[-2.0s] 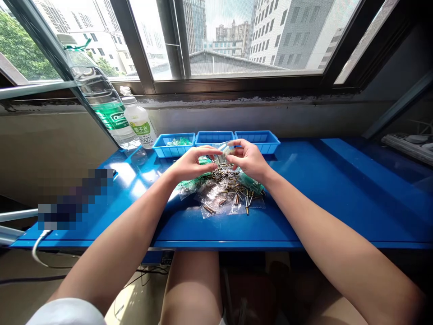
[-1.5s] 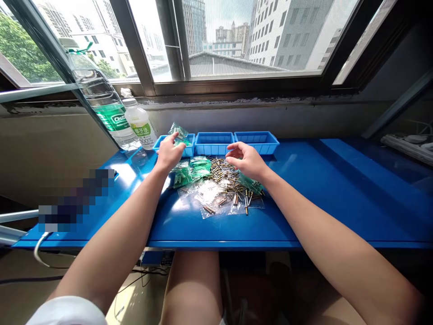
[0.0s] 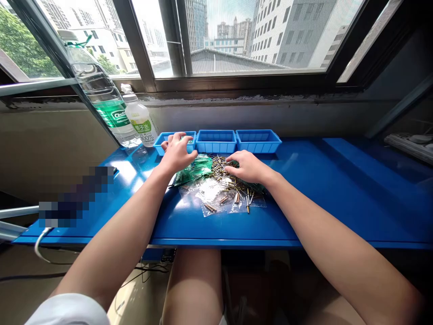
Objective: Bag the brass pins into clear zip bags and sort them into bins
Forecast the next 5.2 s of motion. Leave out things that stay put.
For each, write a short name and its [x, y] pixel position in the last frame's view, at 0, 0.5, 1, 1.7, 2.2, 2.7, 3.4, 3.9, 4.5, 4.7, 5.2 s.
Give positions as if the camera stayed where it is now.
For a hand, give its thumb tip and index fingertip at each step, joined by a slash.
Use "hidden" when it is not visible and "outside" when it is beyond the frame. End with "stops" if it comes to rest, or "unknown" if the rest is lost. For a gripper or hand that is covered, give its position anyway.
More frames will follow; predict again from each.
green zip bag of pins: hidden [233, 162] [234, 162] [234, 158] [226, 152] [227, 150] [179, 127] [184, 135] [186, 138] stops
left hand: [195, 151]/[194, 140] [214, 163]/[218, 155] [219, 169]/[222, 164] [219, 168]/[222, 163] [220, 165]/[222, 160] [220, 169]/[226, 162] [185, 141]/[184, 130] [186, 147]/[187, 137] [189, 147]/[189, 135] [192, 146]/[193, 134] [197, 159]/[200, 162]
right hand: [224, 168]/[224, 163] [228, 164]/[226, 158] [233, 164]/[230, 157] [236, 157]/[231, 158] [229, 153]/[226, 154] [228, 154]/[226, 155] [231, 152]/[228, 147] [230, 155]/[228, 149] [236, 153]/[227, 152] [237, 157]/[228, 155] [234, 158]/[228, 156]

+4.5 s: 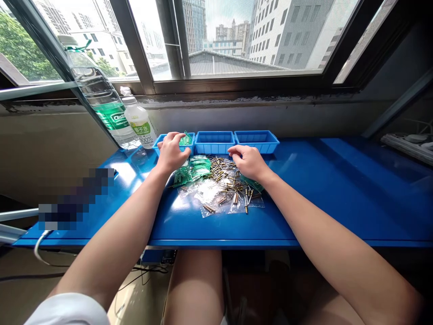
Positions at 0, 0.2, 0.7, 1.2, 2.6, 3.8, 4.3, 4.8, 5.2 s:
green zip bag of pins: [200, 163] [200, 163] [200, 163] [201, 161] [203, 132] [187, 138] stops
left hand: [187, 148]/[187, 137] [191, 147]/[192, 136] [195, 160]/[199, 163] [196, 159]/[205, 158] [198, 150]/[203, 137] [192, 151]/[188, 131] [190, 148]/[192, 138] [192, 149]/[189, 136] [193, 151]/[189, 134]
right hand: [234, 154]/[226, 152] [235, 158]/[226, 156] [233, 159]/[226, 157] [231, 160]/[226, 157] [229, 149]/[229, 151] [227, 155]/[227, 155] [226, 157]/[226, 157] stops

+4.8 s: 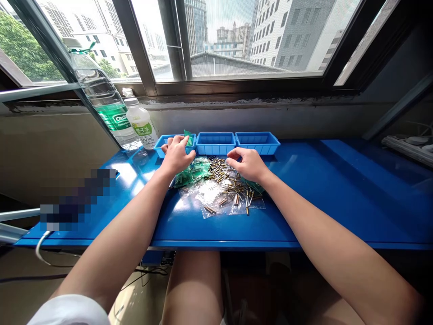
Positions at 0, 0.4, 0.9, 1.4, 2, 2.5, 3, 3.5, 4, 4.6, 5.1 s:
pale green translucent zip bag: [252, 184] [252, 184] [252, 184] [252, 184] [252, 184] [253, 179] [251, 173] [228, 158] [226, 158] [217, 146] [179, 128]
left hand: [193, 150]/[190, 137] [195, 152]/[190, 135] [194, 152]/[191, 138] [193, 151]/[189, 133] [196, 157]/[202, 157] [198, 158]/[203, 158] [198, 158]/[203, 157] [213, 167]/[218, 163] [219, 170]/[226, 161] [211, 160]/[216, 151] [174, 142]/[178, 131]
right hand: [227, 160]/[226, 159] [227, 160]/[226, 159] [227, 160]/[226, 159] [228, 160]/[226, 159] [243, 166]/[237, 164] [252, 184]/[246, 175] [248, 170]/[253, 166] [229, 156]/[237, 155] [225, 155]/[235, 154] [229, 159]/[230, 156] [230, 160]/[230, 158]

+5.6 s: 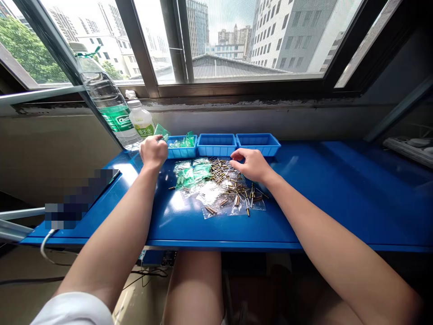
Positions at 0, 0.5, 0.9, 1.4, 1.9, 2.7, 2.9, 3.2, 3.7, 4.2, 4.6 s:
pale green translucent zip bag: [161, 133] [163, 137] [165, 140] [167, 144] stops
left hand: [161, 143]/[163, 136] [167, 145]/[166, 144] [171, 142]/[167, 136] [190, 160]/[196, 161] [191, 166]/[201, 167] [193, 165]/[204, 158] [194, 166]/[203, 164] [196, 167]/[204, 165] [204, 157]/[202, 163] [203, 159]/[200, 159] [170, 164]/[163, 162]

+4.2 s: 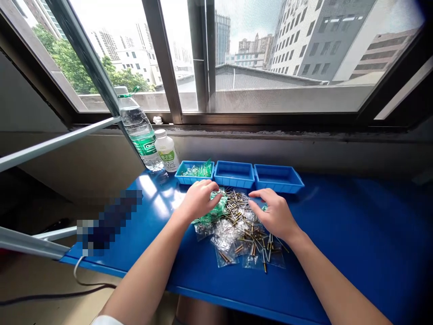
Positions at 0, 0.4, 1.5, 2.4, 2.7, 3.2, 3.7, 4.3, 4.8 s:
left hand: [221, 194]/[218, 193] [189, 197]/[182, 192] [121, 219]/[106, 216] [119, 222]/[106, 215] [118, 222]/[107, 214] [130, 213]/[124, 199] [129, 214]/[120, 199] [134, 222]/[132, 218] [117, 234]/[102, 226]

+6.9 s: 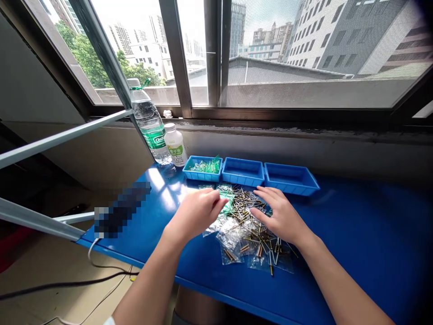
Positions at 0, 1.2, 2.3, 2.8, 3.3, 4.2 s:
left hand: [226, 199]/[215, 213] [142, 204]/[132, 192] [145, 204]/[139, 188] [129, 205]/[126, 194] [136, 204]/[133, 196] [139, 201]/[137, 192]

